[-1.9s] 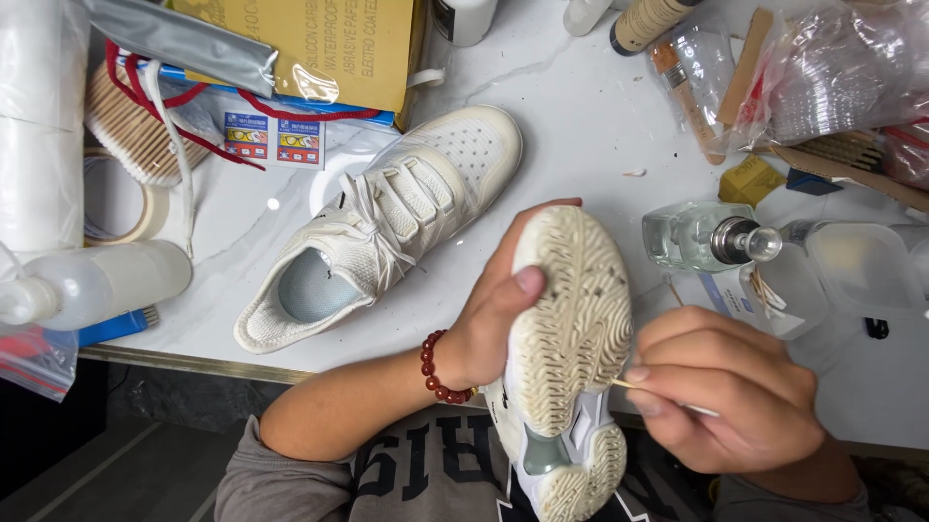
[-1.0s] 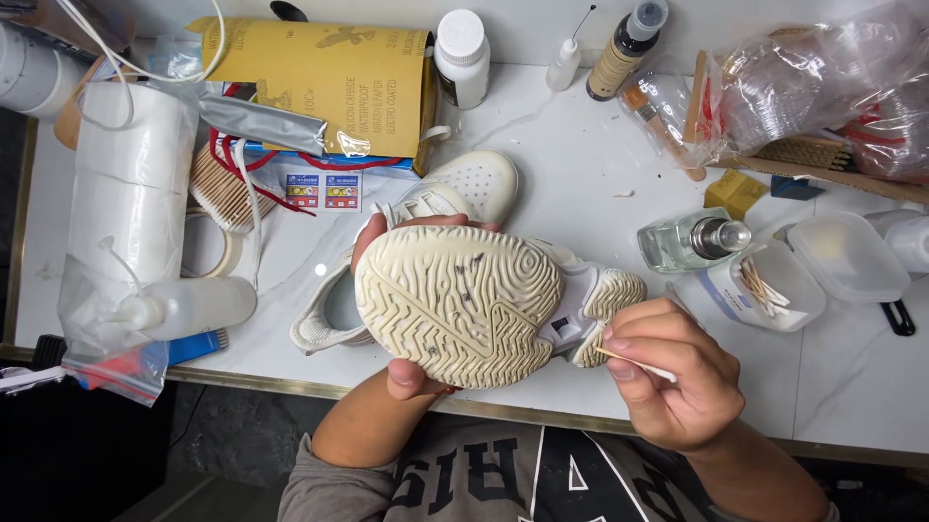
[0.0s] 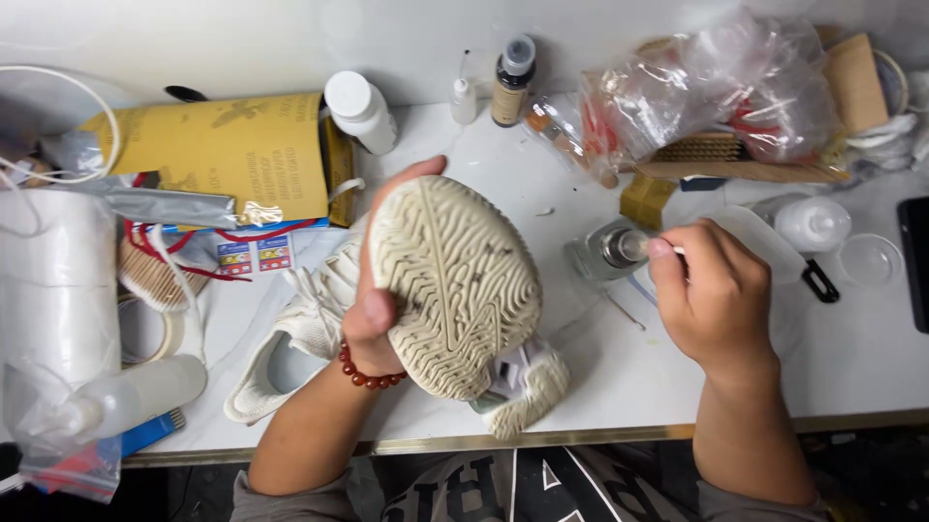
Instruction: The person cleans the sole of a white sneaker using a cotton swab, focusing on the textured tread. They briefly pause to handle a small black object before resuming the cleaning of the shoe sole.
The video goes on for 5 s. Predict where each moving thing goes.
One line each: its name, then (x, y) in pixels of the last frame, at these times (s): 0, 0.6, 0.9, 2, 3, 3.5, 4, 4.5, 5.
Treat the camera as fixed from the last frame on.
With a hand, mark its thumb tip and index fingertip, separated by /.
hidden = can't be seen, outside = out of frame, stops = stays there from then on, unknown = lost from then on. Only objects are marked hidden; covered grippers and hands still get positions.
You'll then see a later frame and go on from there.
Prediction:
white sneaker with textured sole: (462, 302) (476, 321) (464, 323) (450, 303) (456, 307) (450, 274) (471, 267) (502, 316) (483, 300)
wooden cotton swab: (660, 246) (689, 266) (527, 379) (495, 359) (511, 368) (510, 325) (537, 334) (541, 365) (533, 366)
left hand: (379, 311)/(434, 172) (378, 277)/(477, 182) (357, 279)/(453, 175) (372, 300)/(432, 172) (367, 296)/(448, 172) (404, 302)/(375, 157) (449, 300)/(436, 145) (424, 309)/(450, 125) (428, 324)/(415, 141)
right hand: (653, 239)/(661, 243) (667, 254)/(672, 254) (528, 375)/(539, 351) (487, 348)/(496, 330) (493, 351)/(506, 334) (506, 330)/(525, 325) (523, 338)/(563, 333) (547, 356)/(569, 357) (534, 362)/(560, 360)

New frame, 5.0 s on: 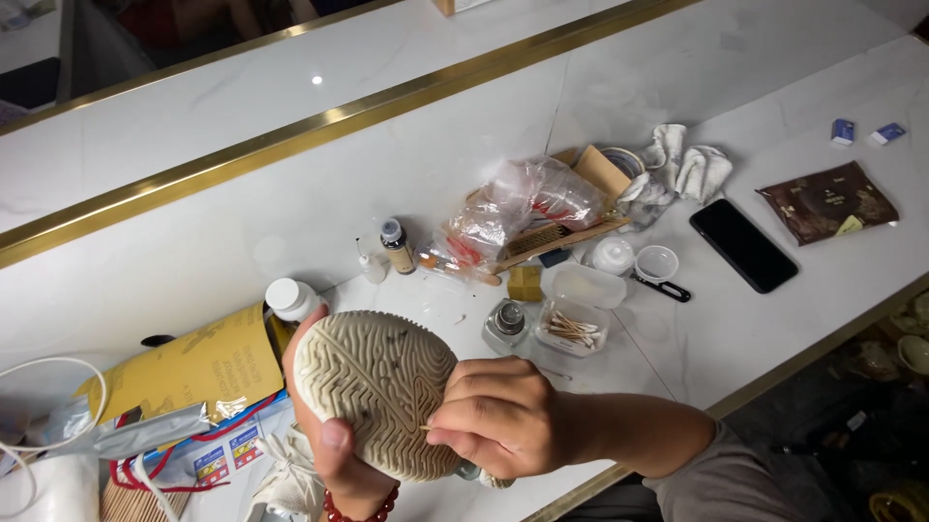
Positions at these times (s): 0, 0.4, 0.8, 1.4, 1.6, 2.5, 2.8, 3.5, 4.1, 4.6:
white sneaker with textured sole: (385, 396) (380, 397) (368, 411) (382, 410) (382, 409) (375, 409) (377, 411) (403, 415) (390, 415) (385, 410)
wooden cotton swab: (430, 428) (421, 422) (411, 437) (445, 438) (439, 442) (424, 439) (425, 438) (427, 443) (432, 443) (445, 449)
left hand: (331, 418)/(315, 311) (323, 418)/(316, 310) (291, 432)/(321, 310) (296, 420)/(350, 301) (300, 421)/(347, 304) (303, 424)/(341, 312) (301, 421)/(338, 314) (346, 400)/(380, 315) (307, 420)/(365, 312) (318, 420)/(355, 315)
right hand: (434, 427)/(443, 414) (427, 429)/(433, 414) (412, 433)/(412, 417) (431, 431)/(432, 414) (426, 433)/(427, 417) (422, 439)/(424, 419) (422, 442)/(422, 419) (430, 452)/(435, 426) (427, 443)/(431, 416) (423, 450)/(421, 421)

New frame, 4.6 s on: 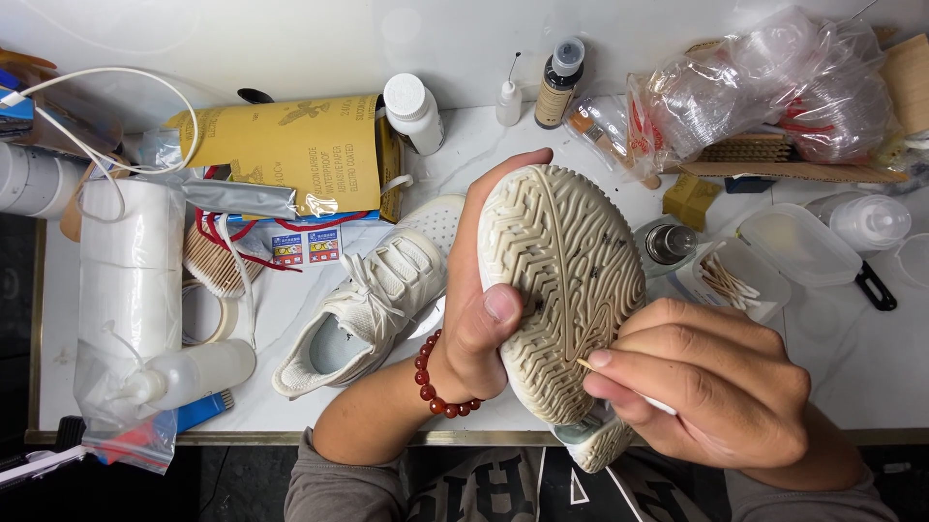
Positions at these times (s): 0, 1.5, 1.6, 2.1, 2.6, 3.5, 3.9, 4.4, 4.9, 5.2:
white sneaker with textured sole: (562, 307) (548, 296) (553, 297) (520, 273) (518, 272) (520, 274) (518, 272) (537, 276) (540, 288) (549, 291)
wooden cotton swab: (624, 386) (610, 370) (615, 371) (611, 345) (602, 363) (611, 356) (608, 361) (605, 376) (605, 373) (609, 385)
left hand: (503, 293)/(537, 165) (496, 279)/(514, 159) (503, 282)/(521, 160) (488, 323)/(448, 162) (480, 328)/(425, 164) (482, 327)/(424, 166) (490, 322)/(423, 162) (499, 287)/(482, 152) (495, 283)/(489, 153) (503, 285)/(504, 156)
right hand: (585, 370)/(605, 340) (585, 349)/(601, 329) (586, 355)/(597, 331) (591, 341)/(589, 337) (579, 360)/(581, 346) (582, 336)/(594, 328) (580, 342)/(589, 331) (581, 366)/(585, 343) (578, 367)/(582, 342) (583, 378)/(586, 357)

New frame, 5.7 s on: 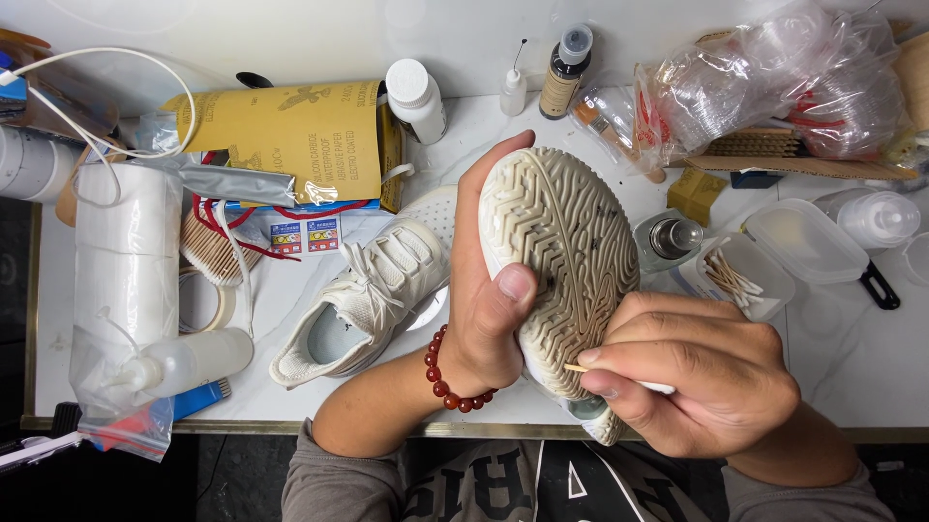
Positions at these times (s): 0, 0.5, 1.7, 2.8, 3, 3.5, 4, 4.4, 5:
white sneaker with textured sole: (562, 283) (536, 249) (535, 251) (541, 259) (543, 259) (528, 252) (541, 258) (551, 278) (533, 256)
wooden cotton swab: (620, 378) (612, 371) (592, 362) (614, 372) (613, 378) (613, 369) (594, 388) (624, 397) (584, 380)
left hand: (515, 274)/(516, 147) (536, 282)/(480, 128) (543, 292)/(476, 133) (523, 304)/(487, 125) (531, 297)/(491, 124) (516, 276)/(467, 122) (508, 287)/(481, 143) (501, 268)/(498, 141) (492, 276)/(472, 137)
right hand: (595, 367)/(601, 346) (590, 347)/(601, 332) (583, 349)/(601, 337) (581, 373)/(592, 351) (579, 373)/(590, 352) (582, 351)/(591, 331) (578, 379)/(592, 352) (593, 386)/(601, 352) (580, 378)/(591, 350)

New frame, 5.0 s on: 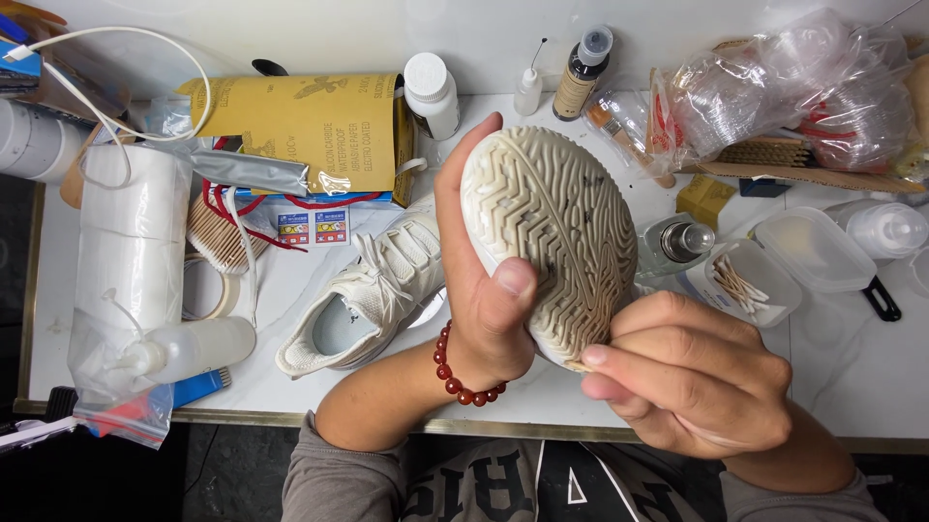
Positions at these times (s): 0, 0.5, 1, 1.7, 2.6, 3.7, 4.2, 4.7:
white sneaker with textured sole: (552, 249) (557, 259) (547, 256) (547, 259) (537, 250) (575, 291) (582, 284) (585, 288)
wooden cotton swab: (598, 374) (620, 395) (633, 391) (592, 387) (627, 391) (643, 394) (589, 395) (609, 372)
left hand: (516, 265)/(492, 131) (496, 268)/(498, 134) (502, 275)/(483, 136) (516, 296)/(479, 139) (551, 306)/(468, 140) (526, 262)/(546, 144) (558, 283)/(560, 151) (561, 283)/(559, 153)
right hand: (593, 372)/(606, 345) (589, 401)/(604, 364) (594, 384)/(610, 351) (583, 400)/(597, 367) (595, 369)/(610, 348) (608, 392)/(616, 354) (580, 408)/(596, 370) (593, 370)/(612, 346)

